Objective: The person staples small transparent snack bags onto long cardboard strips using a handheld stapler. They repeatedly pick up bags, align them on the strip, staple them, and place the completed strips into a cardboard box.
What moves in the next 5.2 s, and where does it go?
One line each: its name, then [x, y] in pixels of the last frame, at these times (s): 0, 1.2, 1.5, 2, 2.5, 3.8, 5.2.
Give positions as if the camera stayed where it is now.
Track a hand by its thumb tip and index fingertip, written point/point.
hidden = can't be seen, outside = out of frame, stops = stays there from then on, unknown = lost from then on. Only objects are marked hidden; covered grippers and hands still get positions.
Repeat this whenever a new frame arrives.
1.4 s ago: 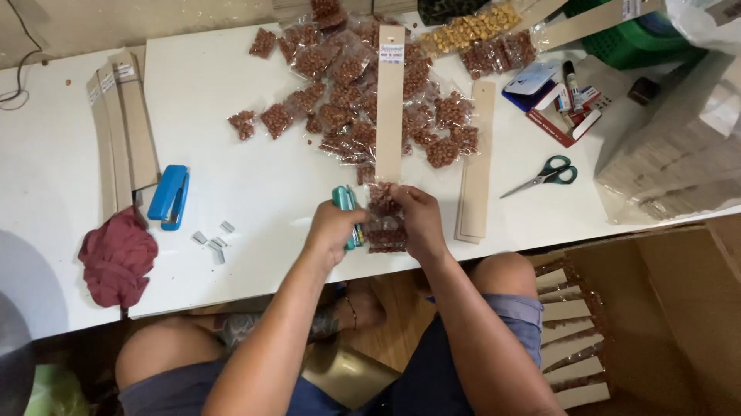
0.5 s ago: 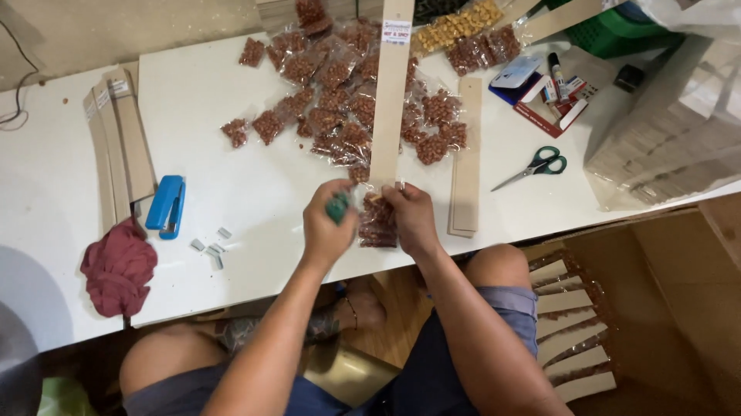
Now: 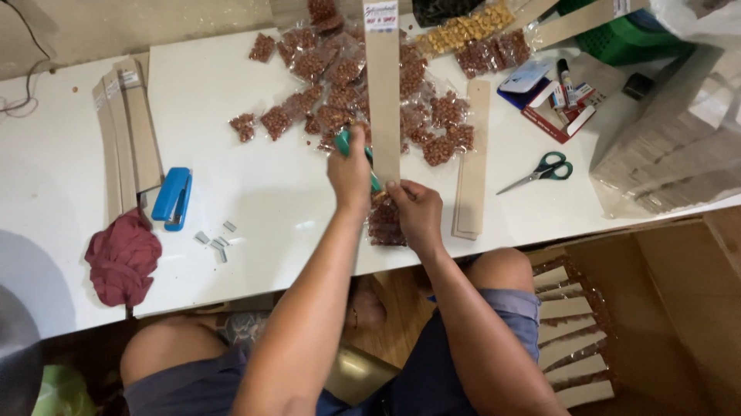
teal stapler: [354, 157] [377, 151] [377, 151] [391, 139] [381, 140] [350, 124] [365, 143]
labeled cardboard strip: [384, 121] [437, 129] [428, 127] [411, 116] [405, 125] [413, 154] [409, 139]
clear bag of red peanuts: [383, 209] [401, 214] [399, 218] hidden hidden hidden hidden
clear bag of red peanuts: hidden hidden hidden hidden hidden [384, 123] [394, 183]
left hand: [356, 125]/[364, 144] [398, 172]/[385, 157] [395, 167]/[383, 155] [407, 105]/[413, 123] [395, 110]/[400, 135] [379, 136]/[367, 135] [386, 165]/[377, 147]
right hand: [392, 182]/[392, 186] [418, 180]/[418, 184] [414, 176]/[413, 187] [405, 177]/[403, 181] [403, 181]/[401, 183] [425, 166]/[423, 171] [405, 175]/[415, 172]

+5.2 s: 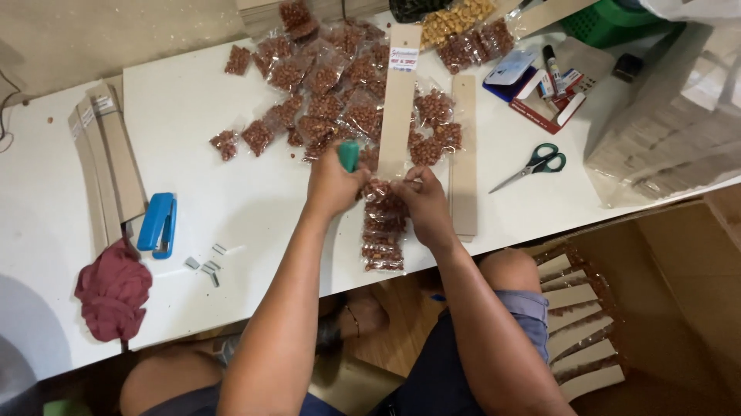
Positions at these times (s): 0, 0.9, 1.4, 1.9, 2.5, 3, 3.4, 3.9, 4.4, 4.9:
teal stapler: [348, 156] [339, 153] [332, 135] [398, 209] [364, 156] [374, 131] [319, 144] [340, 141] [376, 139] [360, 120]
labeled cardboard strip: [394, 148] [399, 144] [394, 154] [405, 144] [407, 148] [395, 155] [406, 166] stops
clear bag of red peanuts: [382, 194] [388, 196] [398, 196] hidden hidden hidden hidden hidden hidden hidden
clear bag of red peanuts: hidden hidden [371, 130] [409, 176] [403, 181] [396, 193] [404, 193] hidden hidden hidden
clear bag of red peanuts: hidden hidden hidden [326, 150] [326, 150] [326, 150] [349, 144] [397, 165] [403, 177] [402, 183]
left hand: [372, 177]/[361, 159] [367, 158]/[337, 156] [373, 142]/[353, 135] [392, 194]/[399, 191] [389, 164]/[378, 157] [385, 99]/[389, 111] [344, 156]/[333, 153] [374, 151]/[360, 140] [387, 169]/[380, 138] [382, 103]/[378, 118]
right hand: [393, 185]/[403, 181] [398, 180]/[404, 174] [436, 130]/[402, 160] [421, 132]/[407, 161] [408, 159]/[409, 170] [400, 169]/[398, 178] [411, 148]/[402, 156] [402, 169]/[402, 166] [411, 145]/[400, 174] [412, 162]/[409, 171]

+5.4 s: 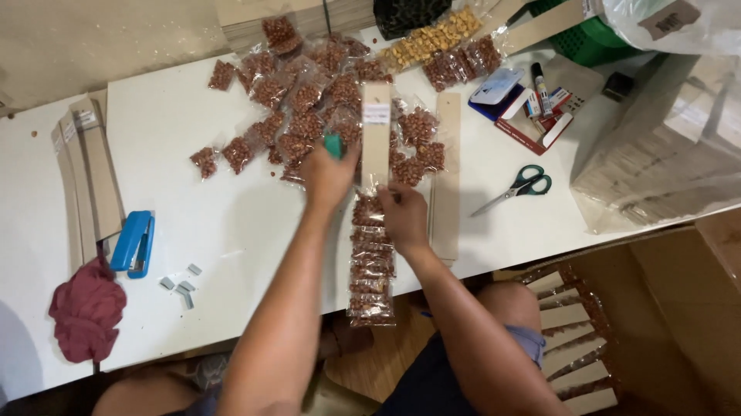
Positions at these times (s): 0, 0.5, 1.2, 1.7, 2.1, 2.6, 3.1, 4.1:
teal stapler: [333, 147] [340, 187] [359, 133] [308, 133] [354, 153] [368, 127] [286, 112] [351, 134]
labeled cardboard strip: [373, 202] [376, 205] [378, 202] [381, 208] [388, 209] [377, 210] [380, 222] [381, 224]
clear bag of red peanuts: hidden hidden hidden [347, 130] [389, 181] [381, 190] [385, 199] hidden
left hand: [364, 147]/[337, 148] [362, 186]/[359, 188] [374, 107]/[382, 126] [340, 146]/[327, 132] [380, 167]/[367, 168] [383, 99]/[391, 120] [301, 125]/[281, 123] [377, 142]/[363, 136]
right hand: [375, 188]/[377, 192] [390, 145]/[374, 174] [382, 174]/[380, 184] [413, 140]/[387, 162] [393, 159]/[391, 170] [392, 174]/[388, 175] [398, 159]/[393, 159] [401, 170]/[397, 173]

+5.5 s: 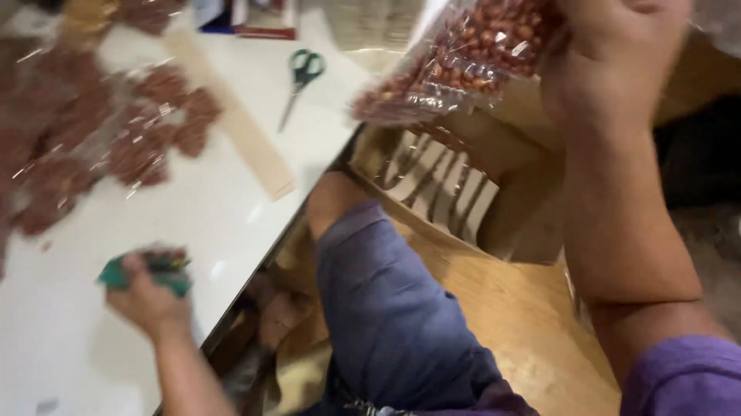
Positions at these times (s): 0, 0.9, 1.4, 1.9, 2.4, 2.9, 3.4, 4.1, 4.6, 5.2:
teal stapler: [148, 273] [155, 265] [215, 182] [144, 199] [122, 225] [106, 231] [89, 222] [135, 295] [105, 314] [177, 220]
labeled cardboard strip: [486, 46] [407, 172] hidden hidden hidden hidden hidden hidden hidden hidden
labeled cardboard strip: [232, 113] [232, 113] [246, 111] [153, 126] [108, 107] [87, 103] [42, 126] [51, 269] outside [161, 106]
clear bag of red peanuts: hidden hidden hidden [209, 222] [194, 225] [181, 227] [183, 230] [208, 268] [179, 283] [234, 222]
left hand: [137, 255]/[154, 255] [166, 246]/[157, 254] [225, 190]/[204, 183] [178, 200]/[151, 184] [158, 210]/[142, 214] [144, 216]/[127, 220] [50, 191]/[82, 200] [157, 268]/[147, 282] [121, 276]/[111, 292] [194, 234]/[160, 214]
right hand: outside/[603, 10] [387, 155]/[384, 145] [286, 161]/[290, 150] [188, 156]/[202, 172] [177, 206]/[176, 192] [167, 204]/[165, 186] [173, 214]/[166, 201] [82, 209]/[68, 164] [129, 192]/[130, 158] [220, 182]/[213, 179]

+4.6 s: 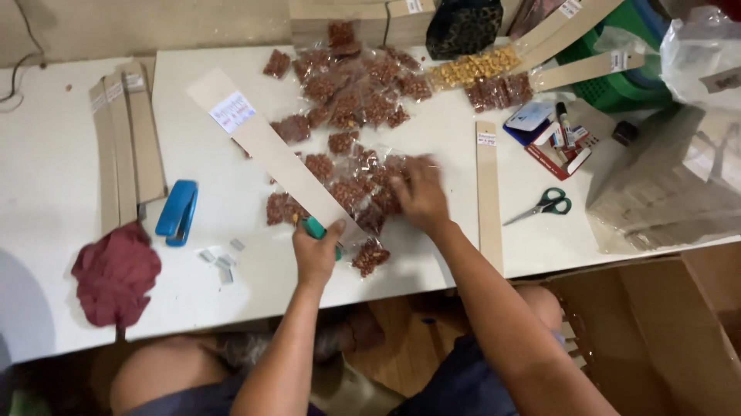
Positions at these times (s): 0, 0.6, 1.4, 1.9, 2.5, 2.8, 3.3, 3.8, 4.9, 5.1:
teal stapler: [318, 232] [392, 216] [384, 208] [384, 207] [388, 205] [400, 192] [341, 210] [391, 238] [407, 188] [380, 174]
labeled cardboard strip: [278, 158] [450, 149] [444, 142] [442, 146] [448, 144] [432, 136] [427, 145] [428, 146] [454, 168] [451, 172]
clear bag of red peanuts: [369, 257] [417, 249] [414, 256] hidden hidden hidden hidden hidden [418, 262] [416, 263]
clear bag of red peanuts: hidden hidden hidden hidden hidden hidden [316, 194] [417, 241] [429, 234] [428, 235]
left hand: [349, 222]/[332, 223] [390, 232]/[389, 204] [415, 230]/[396, 217] [409, 221]/[397, 207] [408, 211]/[400, 205] [410, 168]/[408, 179] [340, 222]/[334, 206] [403, 240]/[400, 229] [398, 192]/[398, 179] [390, 190]/[383, 177]
right hand: [392, 178]/[405, 160] [438, 219]/[433, 212] [424, 213]/[419, 220] [426, 219]/[423, 220] [426, 220]/[423, 222] [418, 223]/[415, 226] [419, 221]/[415, 216] [416, 214]/[419, 226] [450, 202]/[448, 203] [450, 203]/[443, 204]

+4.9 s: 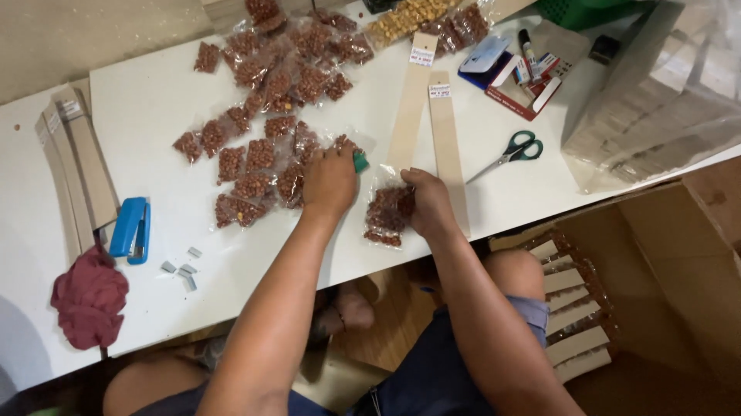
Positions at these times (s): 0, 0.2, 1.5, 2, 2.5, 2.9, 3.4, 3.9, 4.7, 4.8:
teal stapler: [358, 162] [321, 153] [280, 153] [339, 138] [334, 144] [365, 167] [355, 182] [351, 160] [343, 144] [341, 142]
labeled cardboard strip: [406, 131] [403, 136] [377, 133] [371, 131] [354, 132] [402, 143] [403, 156] [393, 153] [392, 138] [390, 138]
clear bag of red peanuts: [383, 237] [380, 238] [367, 254] [370, 258] [362, 262] [376, 253] [374, 255] stops
left hand: [347, 168]/[346, 154] [335, 169]/[327, 155] [281, 172]/[273, 161] [357, 167]/[345, 146] [341, 110]/[353, 129] [353, 171]/[350, 165] [342, 186]/[344, 174] [354, 175]/[345, 164] [368, 154]/[358, 153] [365, 153]/[356, 152]
right hand: [403, 169]/[408, 169] [403, 170]/[401, 171] [380, 179]/[375, 178] [372, 170]/[369, 171] [367, 180]/[366, 178] [404, 163]/[404, 159] [404, 168]/[400, 166] [399, 151]/[393, 157] [388, 160]/[390, 162] [385, 161]/[387, 161]

